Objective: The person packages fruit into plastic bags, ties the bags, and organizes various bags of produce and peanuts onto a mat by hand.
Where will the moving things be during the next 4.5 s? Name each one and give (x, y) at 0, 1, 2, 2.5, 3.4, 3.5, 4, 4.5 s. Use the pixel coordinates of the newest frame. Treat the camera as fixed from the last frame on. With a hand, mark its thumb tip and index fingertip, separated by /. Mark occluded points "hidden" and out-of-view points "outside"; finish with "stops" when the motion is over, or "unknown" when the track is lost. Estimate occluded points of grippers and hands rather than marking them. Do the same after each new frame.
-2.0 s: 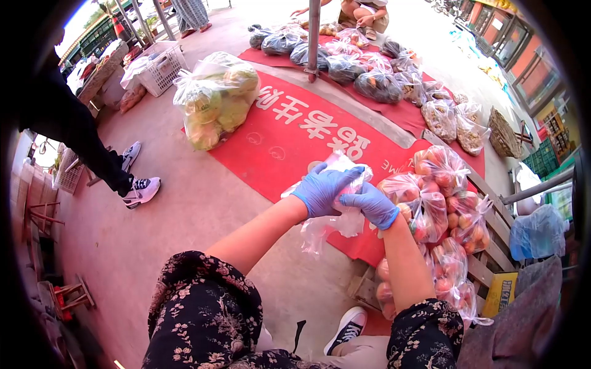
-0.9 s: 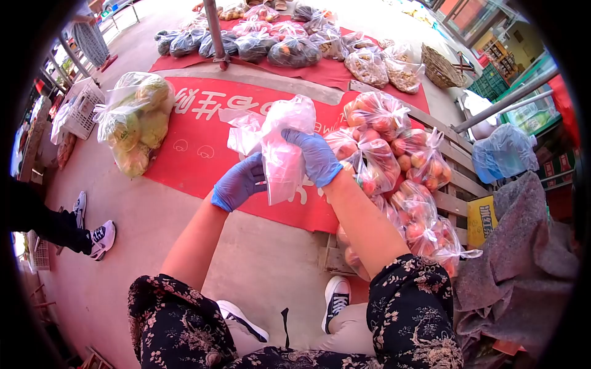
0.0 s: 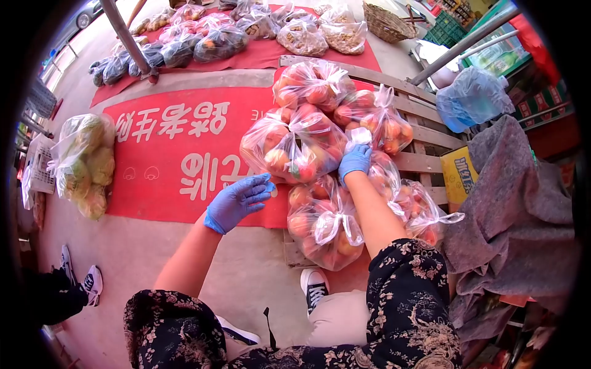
crumpled empty plastic bags: (358, 140) (353, 160) stops
left hand: (251, 180)/(267, 177) (189, 192)/(204, 188) (26, 242)/(59, 223) unknown
right hand: (348, 157)/(355, 147) (225, 187)/(222, 186) (90, 201)/(102, 239) unknown

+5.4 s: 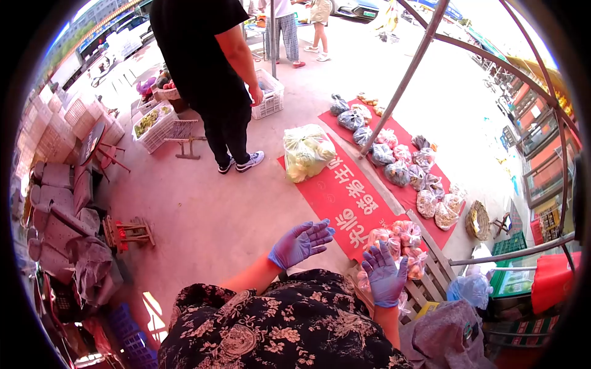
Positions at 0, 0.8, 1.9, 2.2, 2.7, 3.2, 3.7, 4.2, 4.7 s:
left hand: (308, 225)/(327, 224) (258, 205)/(282, 208) (288, 190)/(301, 196) (314, 177)/(319, 178) (359, 166)/(364, 168) (368, 138)/(371, 144) (412, 149)/(411, 159) (430, 132)/(430, 140) (435, 121)/(437, 127)
right hand: (407, 258)/(382, 244) (369, 239)/(340, 228) (376, 252)/(356, 236) (399, 221)/(379, 208) (425, 226)/(409, 211) (409, 196)/(399, 183) (427, 182)/(418, 176) (452, 156)/(443, 153) (449, 134)/(441, 132)

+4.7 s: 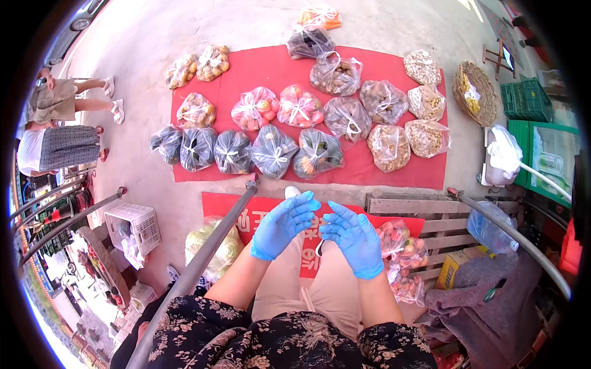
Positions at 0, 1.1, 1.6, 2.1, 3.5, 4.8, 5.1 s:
bag of tomatoes with one green tomato: (255, 109) (255, 109) (256, 106) (256, 109) (236, 105) stops
bag of tomatoes: (299, 107) (299, 107) (299, 107) (295, 107) (274, 101) (273, 96) (273, 96)
left hand: (290, 201)/(310, 195) (278, 118)/(287, 116) (266, 111)/(260, 104) (257, 110)/(248, 104) (226, 104)/(226, 107) (312, 125)/(311, 123) (316, 127)/(315, 126)
right hand: (364, 215)/(334, 206) (313, 101)/(302, 108) (299, 108)/(302, 104) (292, 117)/(294, 107) (273, 89)/(275, 91) (337, 129)/(340, 113) (353, 129)/(359, 121)

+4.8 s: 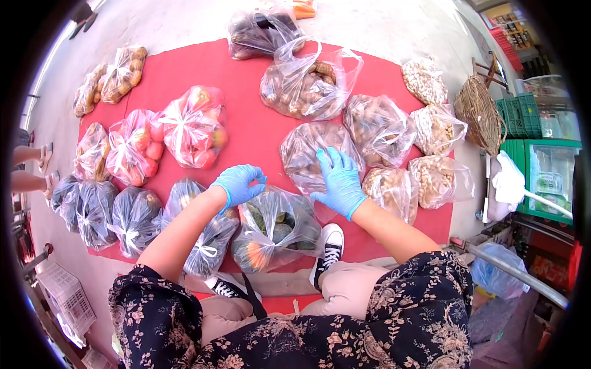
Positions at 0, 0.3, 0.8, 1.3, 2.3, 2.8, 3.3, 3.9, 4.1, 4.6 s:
bag of taro roots: (319, 157) (322, 158) (316, 151) (265, 144) stops
bag of peanuts: (390, 193) (390, 193) (390, 193) (390, 193) (394, 199) (384, 189) (357, 183) (359, 180) stops
bag of taro roots: (379, 129) (379, 129) (379, 129) (379, 129) (379, 129) (379, 129) (379, 129) (383, 125) (383, 122) (383, 100)
left hand: (262, 187)/(259, 180) (272, 191)/(267, 186) (280, 188)/(273, 160) (272, 184)/(261, 153) (343, 188)/(338, 168) (353, 209)/(348, 176) (340, 176)/(343, 172) (341, 177)/(344, 176) (342, 170)/(343, 170) (340, 159)/(342, 161)
right hand: (317, 193)/(323, 156) (341, 184)/(350, 167) (334, 133)/(326, 129) (272, 159)/(264, 143) (396, 206)/(393, 205) (367, 190)/(367, 191) (389, 157)/(389, 157) (392, 123)/(388, 127) (418, 107)/(412, 110) (429, 83)/(427, 85)

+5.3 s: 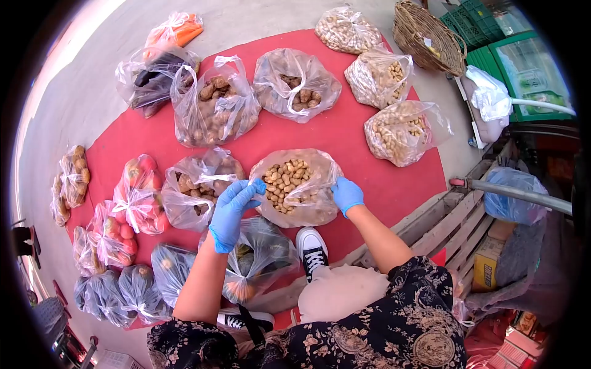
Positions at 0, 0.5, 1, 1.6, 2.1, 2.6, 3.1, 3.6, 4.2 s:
bag of peanuts: (295, 187) (347, 148) (335, 146) (335, 146) (335, 146) hidden hidden hidden hidden
bag of eggplants: (154, 79) (154, 79) (154, 79) (154, 79) (154, 79) (162, 78) (107, 118) (96, 163) (100, 166)
left hand: (252, 187)/(260, 186) (364, 215)/(369, 199) (215, 189)/(214, 177) (93, 211)/(95, 198) (100, 156)/(91, 149) (126, 74)/(123, 77) (52, 138)/(57, 134) (89, 161)/(75, 167) (143, 83)/(138, 84)
right hand: (331, 186)/(340, 183) (388, 112)/(385, 115) (290, 119)/(293, 112) (94, 172)/(99, 158) (135, 90)/(137, 61) (149, 46)/(147, 53) (74, 72)/(73, 81) (92, 149)/(87, 143) (161, 36)/(170, 34)

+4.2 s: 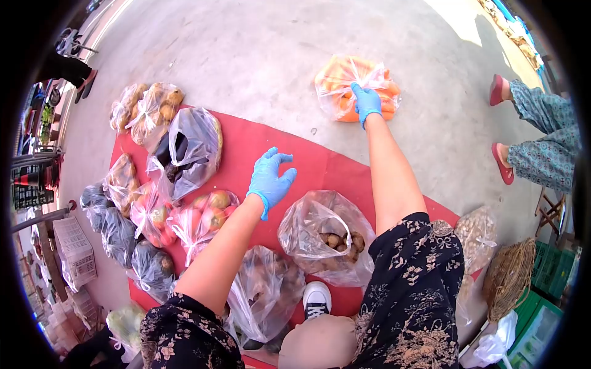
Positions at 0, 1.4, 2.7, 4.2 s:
bag of carrots: (356, 89) (260, 188) (270, 181) (270, 181)
left hand: (293, 172)/(287, 158) (179, 261)/(188, 252) (184, 312)/(179, 301) (156, 282)/(143, 265)
right hand: (353, 88)/(361, 89) (258, 210)/(263, 195) (196, 316)/(194, 303) (184, 312)/(181, 288)

